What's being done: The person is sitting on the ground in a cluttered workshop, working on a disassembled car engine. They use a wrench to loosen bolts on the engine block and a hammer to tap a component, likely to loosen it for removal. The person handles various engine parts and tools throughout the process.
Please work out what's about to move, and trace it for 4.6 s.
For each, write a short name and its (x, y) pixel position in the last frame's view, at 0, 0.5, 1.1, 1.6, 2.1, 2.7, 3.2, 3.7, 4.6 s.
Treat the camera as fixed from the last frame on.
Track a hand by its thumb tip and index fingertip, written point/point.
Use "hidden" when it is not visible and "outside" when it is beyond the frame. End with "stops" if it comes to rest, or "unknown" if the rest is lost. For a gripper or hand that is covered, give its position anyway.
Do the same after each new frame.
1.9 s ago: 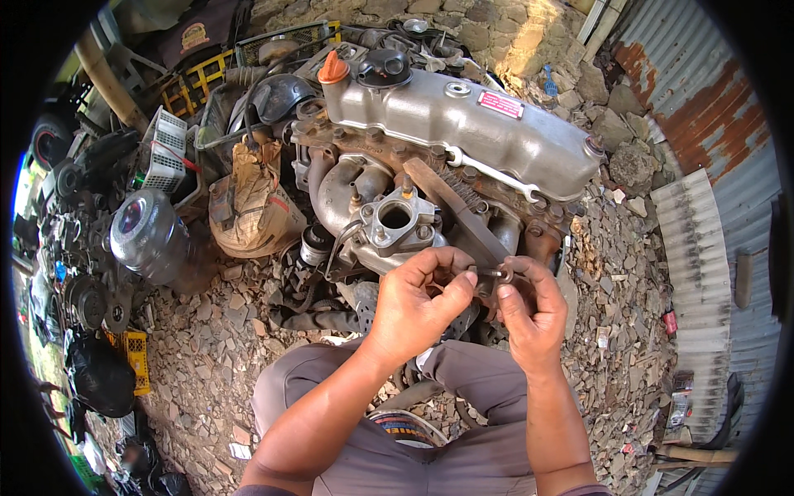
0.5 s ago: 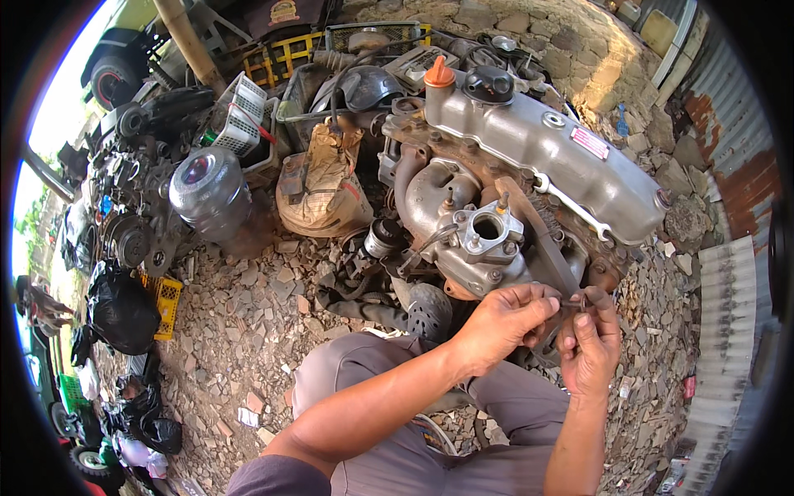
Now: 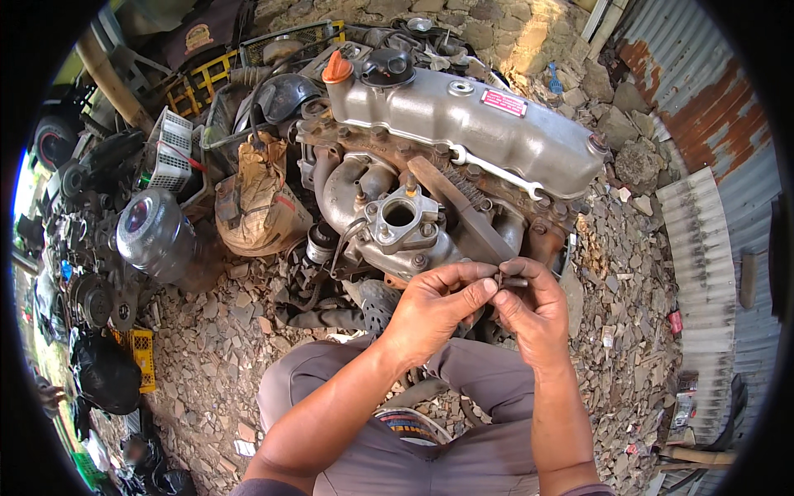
small metal bolt with washer: (507, 281) (504, 281) (503, 280) (503, 287) (516, 283) (337, 168) (326, 158) stops
left hand: (488, 284)/(491, 275) (489, 286)/(490, 275) (487, 285)/(490, 274) (489, 284)/(490, 277) (491, 284)/(498, 281) (322, 169)/(332, 163) (318, 162)/(315, 163) (327, 160)/(323, 162) (330, 161)/(321, 163)
right hand: (498, 296)/(503, 267) (495, 297)/(498, 269) (499, 294)/(502, 270) (489, 294)/(502, 271) (498, 296)/(507, 271) (580, 272)/(579, 237) (581, 253)/(579, 236) (576, 254)/(573, 237) (569, 256)/(568, 240)

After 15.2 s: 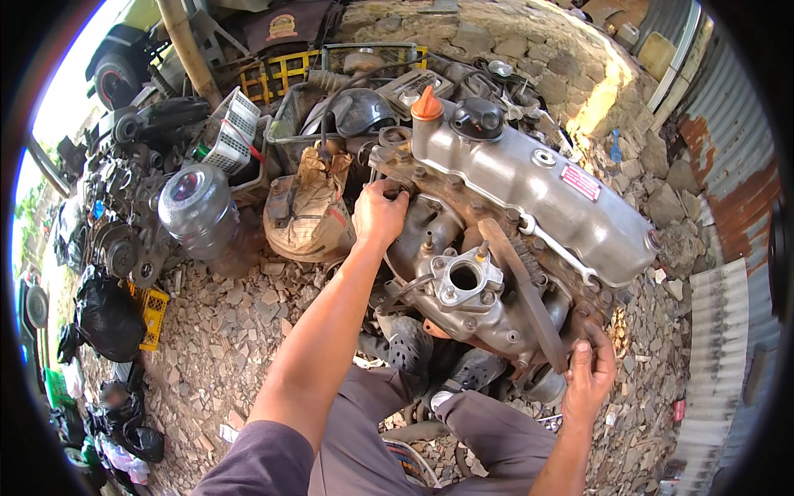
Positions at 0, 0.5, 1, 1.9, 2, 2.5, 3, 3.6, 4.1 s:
small metal bolt with washer: (392, 192) (393, 190) (391, 192) (402, 191) (409, 187) (406, 188) (405, 188) hidden hidden
silver combination wrench: (560, 249) (560, 249) (560, 249) (560, 249) (560, 249) (560, 249) (557, 248) (553, 246) (563, 230)
left hand: (406, 193)/(394, 190) (404, 194)/(391, 188) (404, 191)/(393, 189) (409, 192)/(402, 188) (412, 191)/(404, 187) (411, 191)/(400, 186) (411, 190)/(402, 187) (374, 173)/(363, 167) (316, 210)/(318, 201)
right hand: (581, 342)/(584, 327) (579, 342)/(584, 327) (582, 340)/(585, 326) (589, 331)/(590, 315) (587, 331)/(589, 317) (580, 329)/(582, 317) (587, 334)/(587, 318) (590, 273)/(595, 261) (576, 244)/(583, 232)

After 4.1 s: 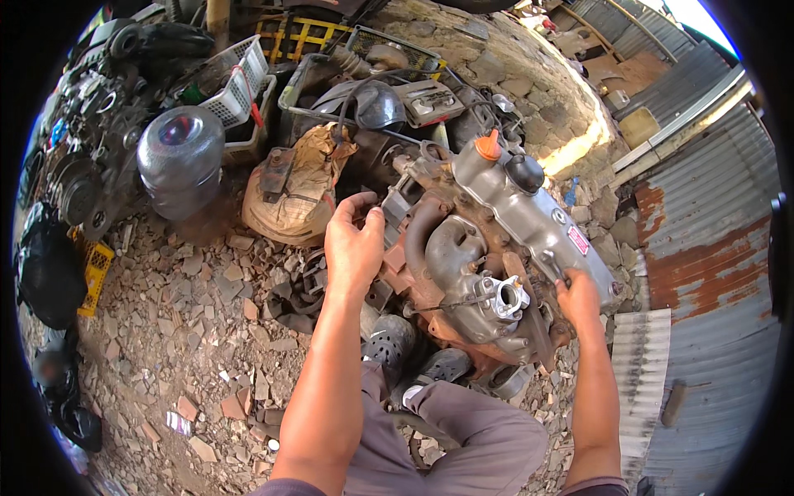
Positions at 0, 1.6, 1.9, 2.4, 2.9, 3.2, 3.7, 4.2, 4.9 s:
silver combination wrench: (556, 269) (480, 193) (488, 189) (457, 171) (457, 176) (468, 190) (476, 198) (480, 225) (465, 196)
left hand: (381, 209)/(376, 199) (380, 191)/(372, 181) (387, 196)/(379, 186) (385, 192)/(377, 181) (385, 193)/(377, 182) (381, 190)/(375, 182) (380, 187)/(371, 177) (382, 186)/(371, 174) (370, 182)/(359, 171)
right hand: (561, 281)/(567, 273) (468, 186)/(468, 187) (487, 184)/(488, 182) (445, 168)/(459, 168) (453, 168)/(461, 157) (472, 183)/(476, 175) (487, 196)/(492, 194) (500, 233)/(496, 222) (480, 188)/(477, 184)

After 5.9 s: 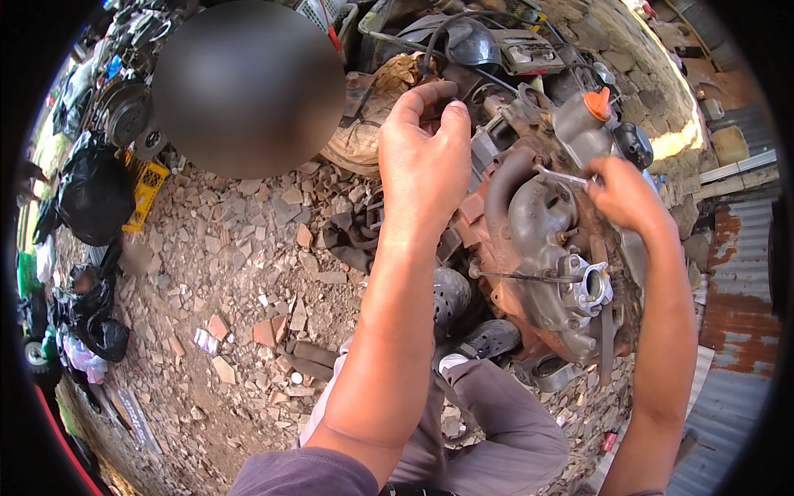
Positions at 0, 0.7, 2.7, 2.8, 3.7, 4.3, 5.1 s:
silver combination wrench: (572, 180) (567, 155) (563, 158) (566, 160) (566, 157) (569, 176) (567, 157)
left hand: (461, 103)/(448, 91) (499, 183)/(483, 157) (512, 238)/(503, 211) (511, 238)/(503, 209) (524, 243)/(506, 212) stops
right hand: (591, 186)/(590, 174) (585, 150)/(576, 145) (582, 148)/(578, 146) (583, 157)/(581, 153) (585, 154)/(582, 150) (579, 185)/(583, 181) (582, 157)/(585, 151)

